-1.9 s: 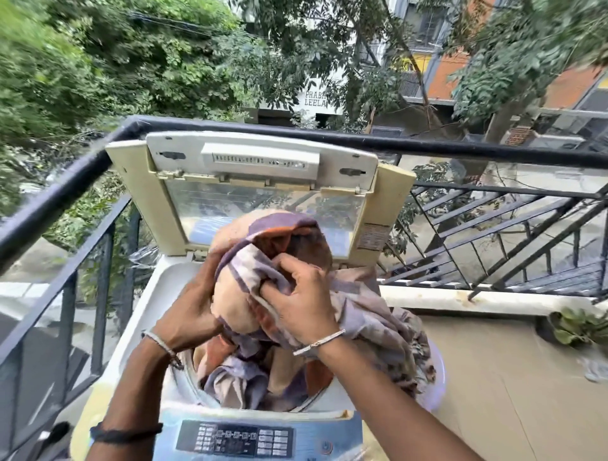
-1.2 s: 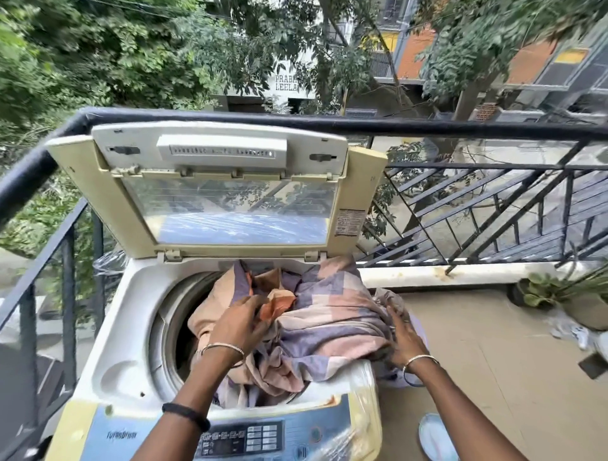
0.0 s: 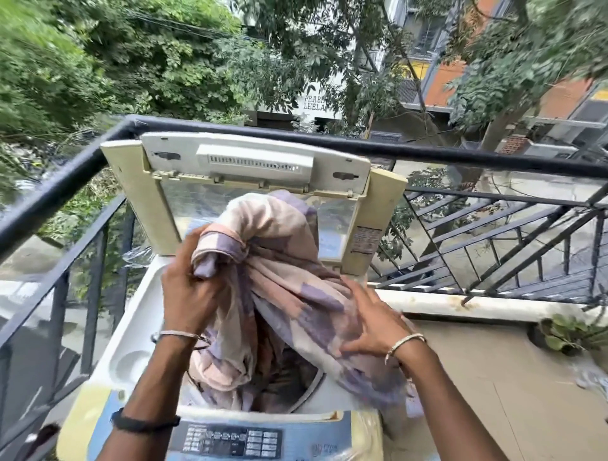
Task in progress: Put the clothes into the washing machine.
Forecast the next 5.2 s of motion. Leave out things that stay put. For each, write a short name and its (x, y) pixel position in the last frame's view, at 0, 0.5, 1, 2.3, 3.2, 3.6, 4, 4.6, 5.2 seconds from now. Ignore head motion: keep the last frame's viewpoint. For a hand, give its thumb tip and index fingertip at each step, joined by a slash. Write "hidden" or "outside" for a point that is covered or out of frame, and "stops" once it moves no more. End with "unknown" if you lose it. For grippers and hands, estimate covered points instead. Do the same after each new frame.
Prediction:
pink and purple checkered sheet: (271, 290) (244, 273) (257, 333) (266, 346) stops
light grey sheet: hidden hidden (403, 361) (403, 361) (385, 353) (381, 357) (391, 344) (451, 351) (503, 319)
left hand: (223, 266)/(215, 227) (181, 251)/(174, 223) (256, 377)/(258, 352) (449, 364)/(450, 360) (379, 337)/(375, 337) (374, 343)/(369, 342) (391, 357)/(379, 334) (431, 346)/(428, 337) (487, 289)/(503, 276)
right hand: (337, 350)/(342, 277) (287, 239)/(282, 226) (297, 355)/(304, 331) (494, 382)/(490, 378) (399, 350)/(399, 340) (396, 343)/(395, 338) (420, 355)/(417, 349) (488, 351)/(484, 342) (501, 408)/(492, 348)

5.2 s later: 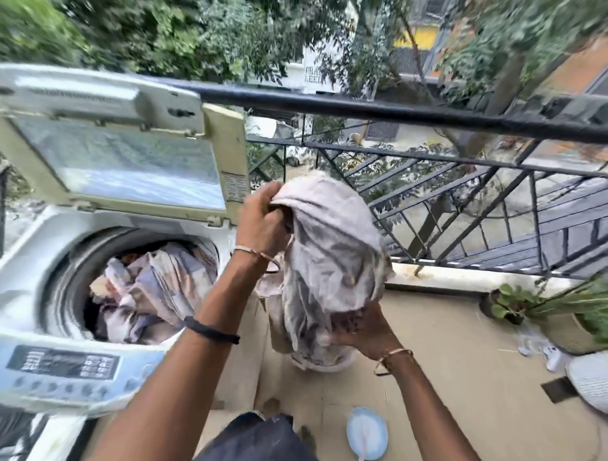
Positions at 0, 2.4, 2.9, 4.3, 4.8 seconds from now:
light grey sheet: (328, 257) (192, 283) (136, 234) (141, 293) (138, 298)
left hand: (281, 218)/(299, 206) (220, 287)/(227, 250) (76, 240)/(78, 214) (163, 283)/(160, 273) (312, 319)/(314, 314)
right hand: (323, 340)/(341, 290) (285, 288)/(298, 282) (125, 220)/(138, 213) (249, 295)/(242, 288) (358, 340)/(350, 336)

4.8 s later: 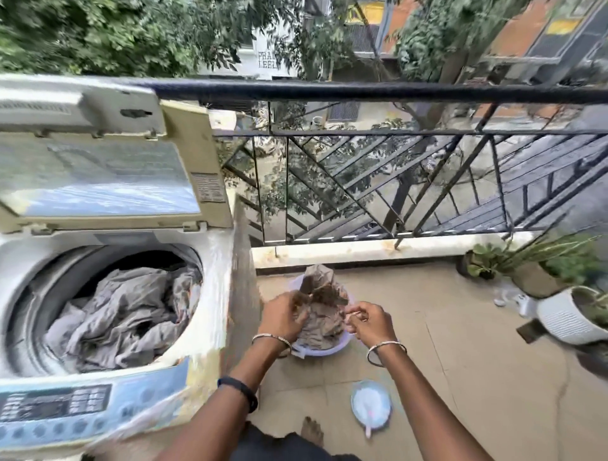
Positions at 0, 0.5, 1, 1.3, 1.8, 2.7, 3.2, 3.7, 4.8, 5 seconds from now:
brown sheet: (321, 309) (321, 309) (319, 303) (315, 310) (311, 307) (330, 274) (291, 250) (181, 220) (203, 276) (184, 284)
left hand: (307, 310)/(308, 305) (324, 291)/(319, 289) (318, 278)/(313, 277) (310, 284)/(307, 283) (307, 295)/(298, 283) (288, 265)/(288, 259) (248, 183)/(249, 165) outside (82, 300)/(96, 275) (129, 285)/(136, 259)
right hand: (354, 322)/(347, 320) (364, 314)/(360, 306) (341, 286)/(345, 285) (327, 283)/(334, 278) (322, 285)/(322, 282) (389, 250)/(401, 240) (309, 337)/(317, 298) (265, 267)/(261, 258) (127, 323)/(135, 308) (197, 277)/(188, 268)

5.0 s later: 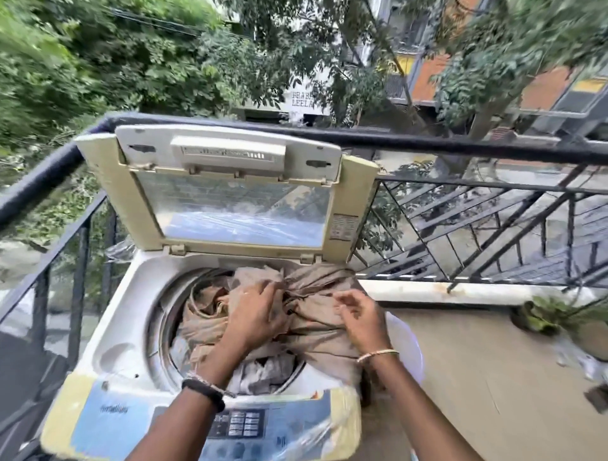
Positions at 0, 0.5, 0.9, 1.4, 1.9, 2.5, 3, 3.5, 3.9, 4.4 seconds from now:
brown sheet: (290, 314) (295, 317) (296, 316) (326, 282) (274, 291) (288, 317) (294, 315) (289, 306) (258, 288) (271, 321)
left hand: (283, 314)/(281, 289) (328, 339)/(324, 285) (328, 313)/(323, 297) (266, 308)/(275, 287) (188, 333)/(183, 316) (236, 354)/(234, 318) (248, 348)/(245, 311) (243, 351)/(242, 310) (202, 315)/(213, 313) (226, 328)/(227, 303)
right hand: (339, 312)/(332, 303) (368, 354)/(380, 344) (367, 304)/(361, 302) (378, 254)/(382, 252) (221, 280)/(220, 263) (234, 364)/(235, 352) (362, 374)/(394, 335) (380, 302)/(374, 295) (274, 273)/(262, 257) (229, 336)/(237, 318)

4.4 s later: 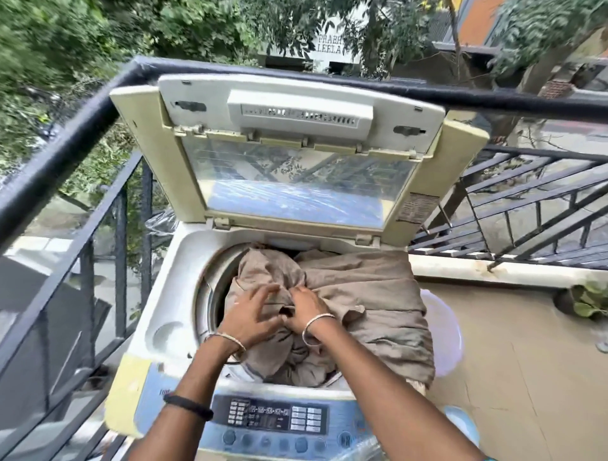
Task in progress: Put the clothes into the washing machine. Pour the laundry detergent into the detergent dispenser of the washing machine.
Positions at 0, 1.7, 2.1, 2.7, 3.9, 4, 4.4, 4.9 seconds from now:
brown sheet: (328, 309) hidden hidden (312, 315) (287, 312) (287, 315) (286, 303) (282, 301)

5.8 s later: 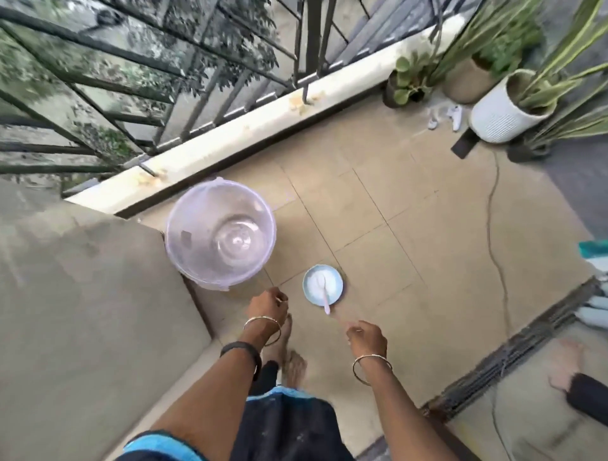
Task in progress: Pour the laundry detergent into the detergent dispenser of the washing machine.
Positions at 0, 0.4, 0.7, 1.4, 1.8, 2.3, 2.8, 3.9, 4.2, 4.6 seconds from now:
blue bowl of detergent with pink spoon: (323, 284) (323, 284) (323, 284) (322, 281) (320, 292) (268, 395) outside hidden outside outside
left hand: (283, 304)/(289, 301) (294, 275)/(293, 279) (301, 266)/(300, 269) (298, 260)/(310, 267) (287, 265)/(291, 276) (188, 372)/(191, 356) outside unknown
right hand: (349, 335)/(343, 340) (351, 299)/(347, 303) (339, 287)/(338, 292) (343, 281)/(339, 284) (352, 288)/(347, 290) (357, 372)/(338, 353) outside outside outside outside

